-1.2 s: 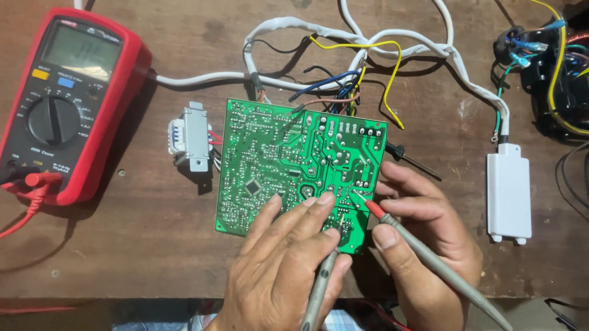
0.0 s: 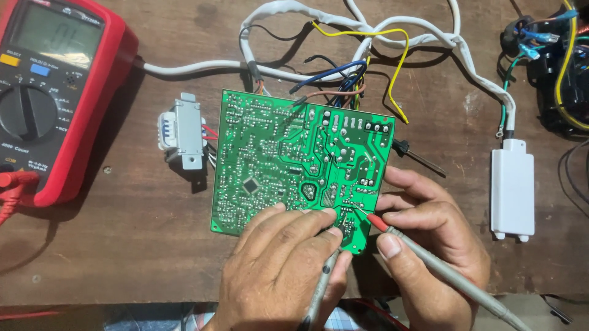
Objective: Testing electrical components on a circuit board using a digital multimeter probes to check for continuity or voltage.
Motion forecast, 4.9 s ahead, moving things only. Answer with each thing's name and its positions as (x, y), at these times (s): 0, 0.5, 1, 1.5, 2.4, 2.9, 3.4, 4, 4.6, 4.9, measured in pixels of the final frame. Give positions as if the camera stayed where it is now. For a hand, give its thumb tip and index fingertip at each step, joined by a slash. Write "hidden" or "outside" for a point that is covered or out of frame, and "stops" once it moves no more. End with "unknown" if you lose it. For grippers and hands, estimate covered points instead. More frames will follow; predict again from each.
grey multimeter probe with red tip: (440, 268) (436, 265) (441, 259) (442, 260) (446, 263) (405, 210) (413, 215) (451, 265) stops
grey multimeter probe with black tip: (322, 283) (323, 281) (323, 279) (328, 278) (332, 279) (341, 257) (344, 262) (331, 285) (329, 287) (325, 279)
left hand: (344, 249)/(339, 240) (344, 248)/(338, 240) (345, 248)/(338, 239) (353, 248)/(346, 235) (361, 240)/(352, 228) (368, 234)/(353, 228) (369, 233)/(359, 226) (362, 240)/(357, 230) (363, 245)/(355, 233) (352, 248)/(343, 236)
right hand: (383, 240)/(388, 228) (385, 240)/(388, 226) (395, 235)/(401, 216) (394, 234)/(402, 216) (392, 229)/(398, 217) (395, 216)/(391, 198) (396, 218)/(388, 195) (396, 233)/(401, 218) stops

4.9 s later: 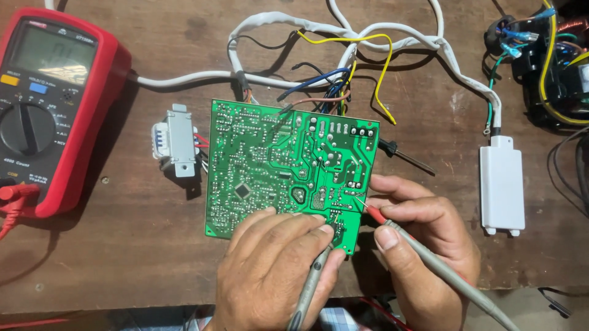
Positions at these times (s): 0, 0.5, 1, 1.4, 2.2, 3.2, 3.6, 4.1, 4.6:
grey multimeter probe with red tip: (431, 260) (429, 260) (426, 253) (429, 245) (420, 236) (421, 230) (419, 224) stops
grey multimeter probe with black tip: (312, 279) (310, 279) (312, 275) (312, 274) (314, 270) (313, 246) stops
left hand: (338, 248)/(329, 237) (332, 251)/(326, 240) (336, 250)/(327, 240) (336, 250)/(327, 239) (338, 247)/(327, 238) (341, 212)/(330, 199) stops
right hand: (382, 234)/(387, 217) (381, 234)/(387, 218) (382, 225)/(390, 210) (401, 224)/(403, 205) (434, 239)/(405, 204) (371, 202)/(373, 183) stops

